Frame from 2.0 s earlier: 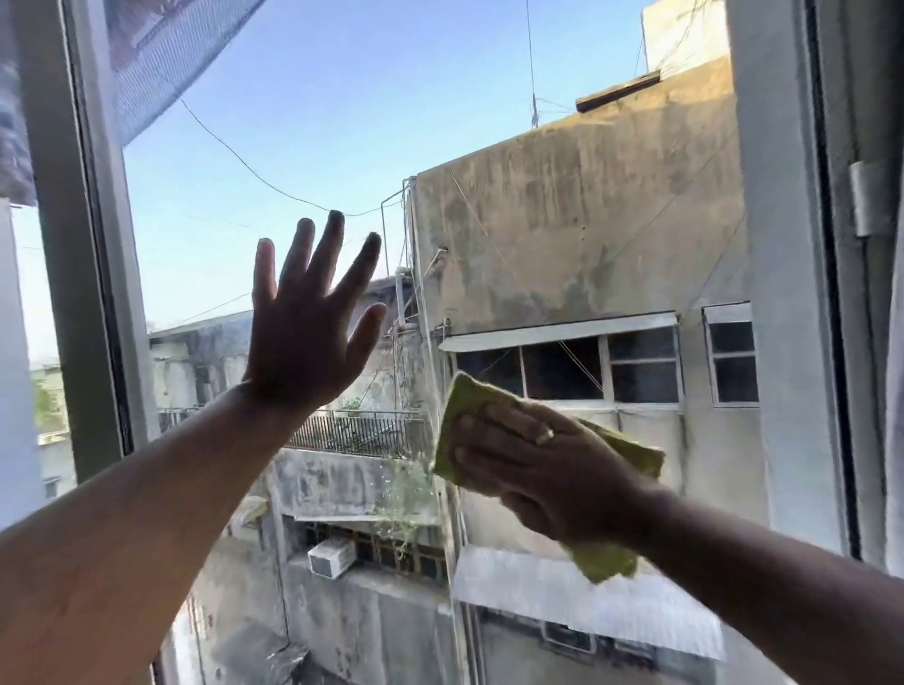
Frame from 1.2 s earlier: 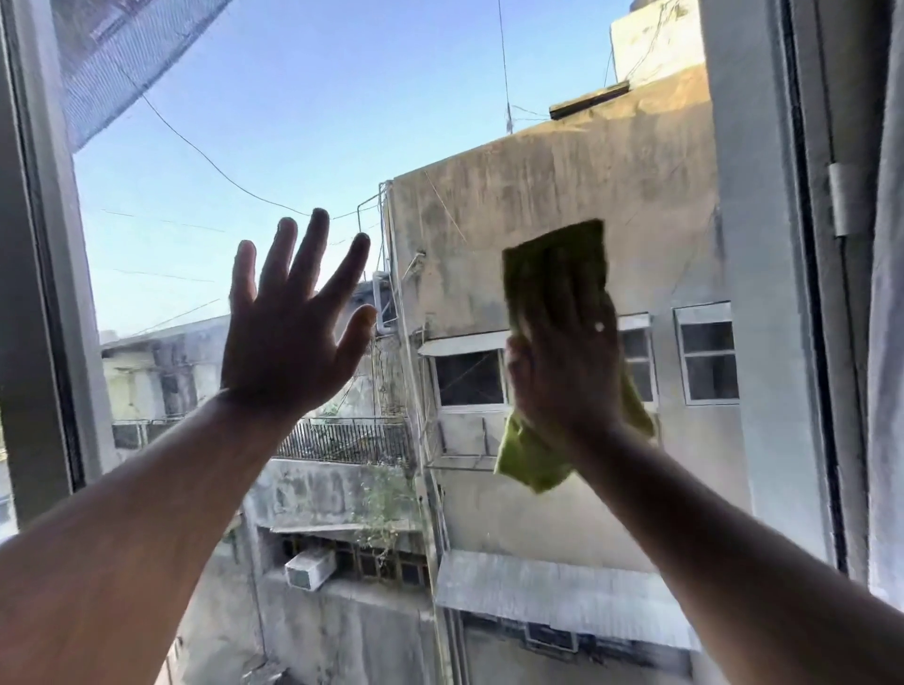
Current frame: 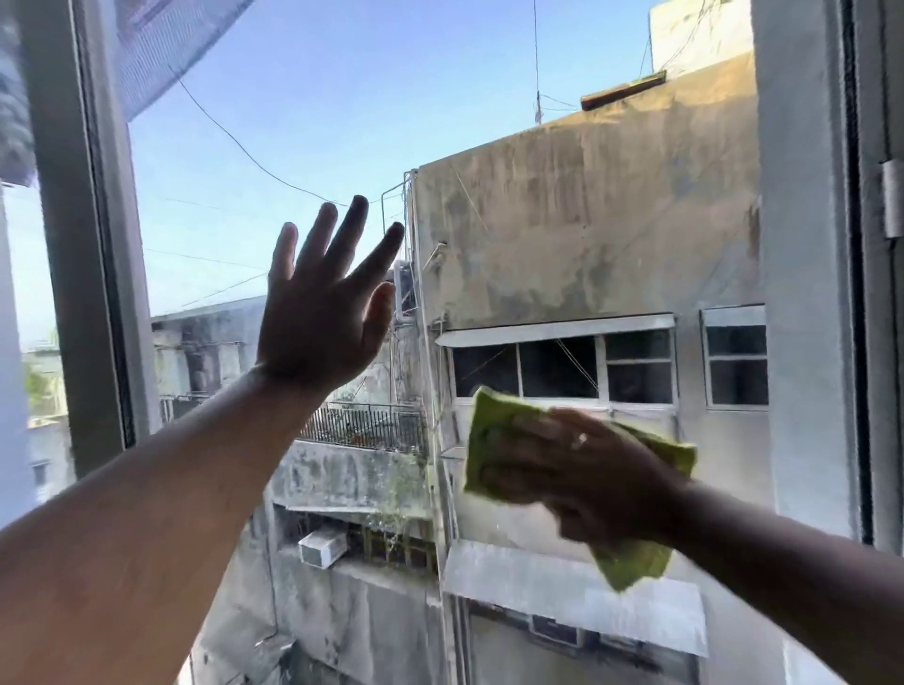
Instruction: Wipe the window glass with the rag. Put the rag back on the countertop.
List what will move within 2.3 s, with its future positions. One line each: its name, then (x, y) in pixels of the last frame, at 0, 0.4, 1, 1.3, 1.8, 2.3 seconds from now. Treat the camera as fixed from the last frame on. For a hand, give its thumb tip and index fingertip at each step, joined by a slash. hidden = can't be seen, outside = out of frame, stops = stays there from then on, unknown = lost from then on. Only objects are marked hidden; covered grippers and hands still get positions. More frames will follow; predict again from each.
green rag: (576, 480) (472, 481) (629, 263) (477, 512) (485, 524) outside
left hand: (382, 281)/(385, 226) (381, 279)/(385, 224) (378, 288)/(384, 236) (374, 307)/(378, 256) (444, 494)/(440, 492) outside
right hand: (550, 489)/(477, 465) (450, 487)/(404, 443) (587, 260)/(585, 186) (450, 536)/(392, 510) (439, 541)/(454, 422) outside

